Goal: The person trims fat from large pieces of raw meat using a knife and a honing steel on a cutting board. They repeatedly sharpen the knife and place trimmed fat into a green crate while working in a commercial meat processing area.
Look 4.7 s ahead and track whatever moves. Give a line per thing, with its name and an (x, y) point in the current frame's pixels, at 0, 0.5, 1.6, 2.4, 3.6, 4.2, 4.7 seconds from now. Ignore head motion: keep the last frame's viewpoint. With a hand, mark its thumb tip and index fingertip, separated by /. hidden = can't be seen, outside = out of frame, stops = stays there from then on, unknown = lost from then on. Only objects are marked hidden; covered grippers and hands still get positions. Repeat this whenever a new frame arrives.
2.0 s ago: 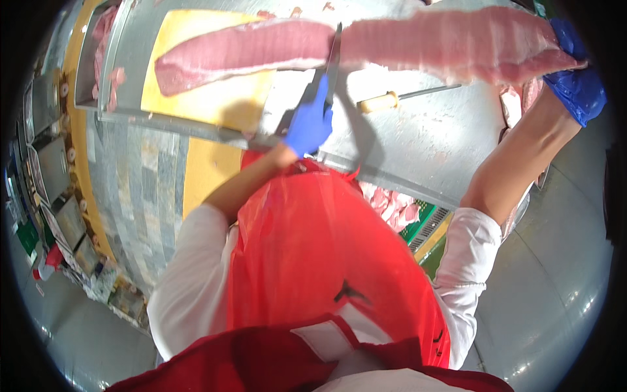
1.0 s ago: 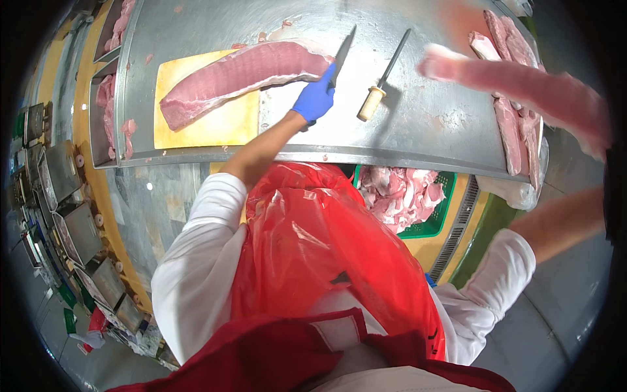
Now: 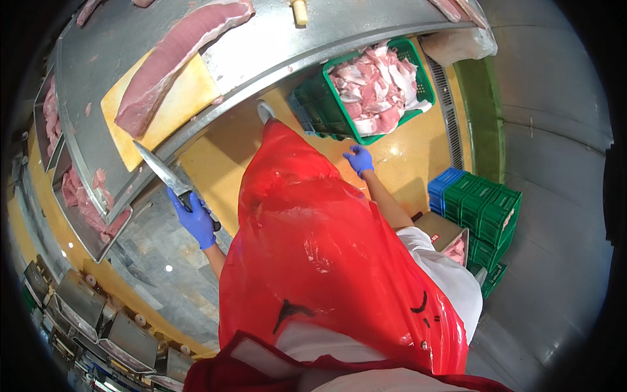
black-handled knife: (174, 182) (165, 179) (166, 127) (143, 98) (162, 72) (160, 63) (129, 75)
large pork loin: (174, 51) (174, 51) (174, 51) (174, 51) (186, 77) (189, 81) (184, 83)
left hand: (190, 192)/(168, 185) (182, 189)/(173, 185) (184, 136)/(176, 139) (151, 108)/(142, 106) (163, 82)/(158, 79) (157, 65)/(156, 68) (125, 77)/(125, 82)
right hand: (344, 149)/(352, 144) (409, 104)/(398, 107) (426, 100)/(419, 104) (194, 44)/(193, 23) (234, 51)/(241, 17) (234, 54)/(237, 21) (174, 53)/(175, 44)

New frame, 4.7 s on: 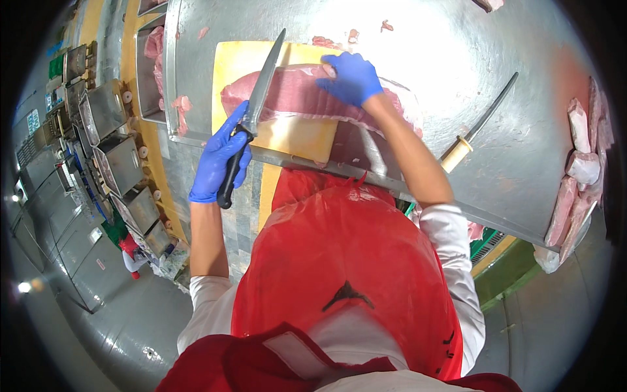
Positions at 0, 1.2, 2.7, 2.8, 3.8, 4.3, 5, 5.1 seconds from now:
black-handled knife: (253, 113) (304, 110) (313, 101) (306, 103) (293, 100) (303, 115) (317, 130) (312, 134)
large pork loin: (315, 93) (327, 90) (327, 90) (327, 90) (333, 86) (320, 103) (313, 97) (312, 95)
small meat scrap: hidden hidden (369, 57) (381, 57) (359, 71) stops
left hand: (244, 132)/(247, 106) (303, 128)/(307, 102) (313, 119)/(312, 92) (310, 119)/(309, 93) (284, 114)/(289, 90) (295, 132)/(300, 102) (306, 150)/(314, 123) (304, 153)/(312, 125)
right hand: (324, 81)/(334, 65) (337, 70)/(348, 78) (379, 36)/(378, 46) (383, 39)/(380, 48) (385, 115)/(403, 69) (359, 131)/(373, 108) (354, 133)/(371, 112) (354, 134)/(372, 112)

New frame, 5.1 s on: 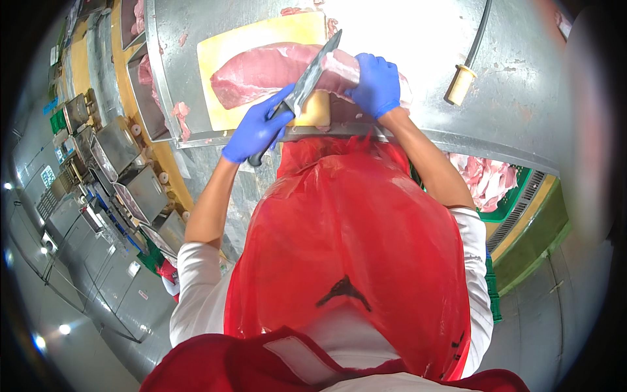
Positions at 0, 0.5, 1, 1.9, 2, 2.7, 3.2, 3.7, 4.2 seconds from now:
black-handled knife: (300, 92) (316, 82) (282, 57) (329, 65) (330, 64) (345, 88) (357, 88) (363, 96) (367, 104)
large pork loin: (299, 67) (305, 62) (317, 57) stops
thin strip of meat trim: hidden hidden hidden hidden hidden (375, 45) (397, 56) (415, 74) (421, 91)
left hand: (295, 112)/(298, 85) (308, 95)/(315, 72) (278, 72)/(284, 51) (322, 83)/(326, 61) (323, 85)/(326, 62) (337, 110)/(340, 82) (343, 115)/(347, 85) (344, 113)/(361, 87) (352, 121)/(368, 96)
right hand: (347, 88)/(359, 61) (366, 82)/(385, 58) (352, 48)/(365, 41) (350, 36)/(357, 47) (351, 35)/(354, 45) (381, 44)/(382, 44) (403, 56)/(404, 55) (430, 78)/(426, 76) (451, 92)/(441, 99)

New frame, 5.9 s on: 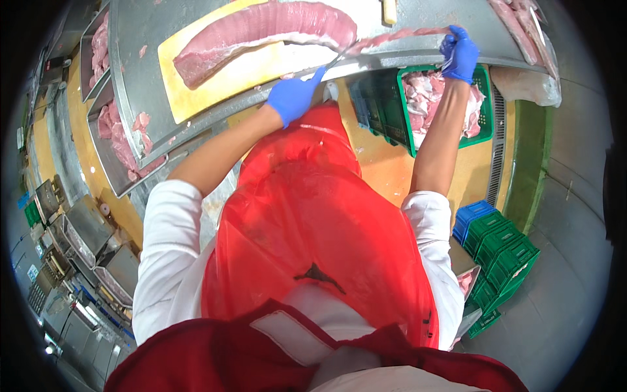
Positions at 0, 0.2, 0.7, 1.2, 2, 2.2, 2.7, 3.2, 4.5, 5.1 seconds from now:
black-handled knife: (331, 64) (349, 50) (353, 39) (300, 79) (186, 102) (177, 105) (153, 96) (168, 68) (176, 58) (159, 88)
large pork loin: (263, 25) (263, 25) (263, 25) (263, 25) (249, 31) (248, 33) (191, 42) (182, 51) stops
thin strip of meat trim: (400, 35) (403, 29) (396, 5) hidden hidden hidden hidden hidden hidden hidden
left hand: (316, 88)/(332, 62) (333, 76)/(345, 51) (346, 67)/(349, 40) (291, 108)/(289, 79) (202, 124)/(191, 117) (194, 123)/(185, 118) (168, 110)/(164, 107) (160, 87)/(161, 78) (151, 85)/(164, 63) (135, 115)/(148, 93)
right hand: (447, 25)/(445, 29) (443, 23)/(440, 26) outside unknown

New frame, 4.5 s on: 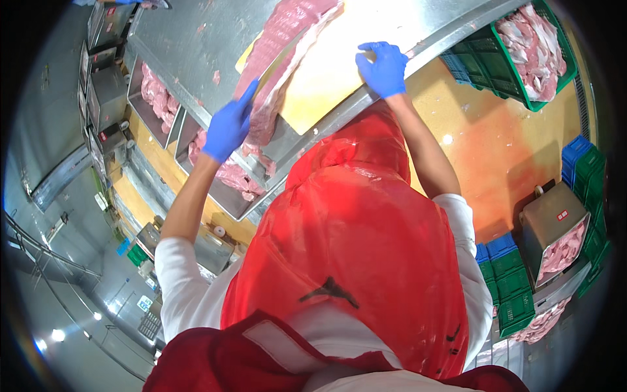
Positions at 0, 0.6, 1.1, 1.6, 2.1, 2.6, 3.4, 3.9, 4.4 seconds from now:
black-handled knife: (268, 71) (260, 107) (220, 148) (277, 22) (323, 13) (321, 18) (296, 32) (332, 17) (306, 35)
left hand: (252, 107)/(258, 80) (244, 143)/(250, 116) (213, 177)/(210, 154) (270, 48)/(265, 22) (300, 42)/(309, 18) (287, 51)/(303, 25) (264, 77)/(275, 47) (294, 46)/(314, 24) (270, 69)/(289, 44)
right hand: (360, 58)/(362, 50) (351, 55)/(352, 46) (307, 60)/(301, 48) (316, 7)/outside (332, 12)/(336, 12) (333, 15)/(339, 16) (339, 19)/(345, 18) stops

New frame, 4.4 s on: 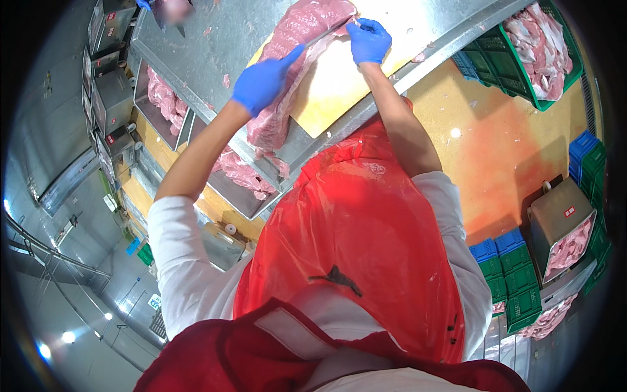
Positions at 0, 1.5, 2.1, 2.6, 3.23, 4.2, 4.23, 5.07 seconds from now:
black-handled knife: (315, 39) (272, 97) (302, 54) (291, 76) (272, 103) (297, 66) stops
left hand: (281, 74)/(300, 48) (242, 137)/(257, 108) (277, 89)/(291, 62) (265, 115)/(279, 83) (250, 143)/(259, 112) (268, 107)/(284, 76) (270, 104)/(286, 75) (269, 98)/(286, 73)
right hand: (349, 24)/(354, 24) (367, 23)/(372, 21) (368, 27)/(374, 25) (375, 21)/(380, 19) (371, 41)/(375, 34) (375, 84)/(374, 75) (377, 84)/(377, 75) (363, 68)/(359, 55)

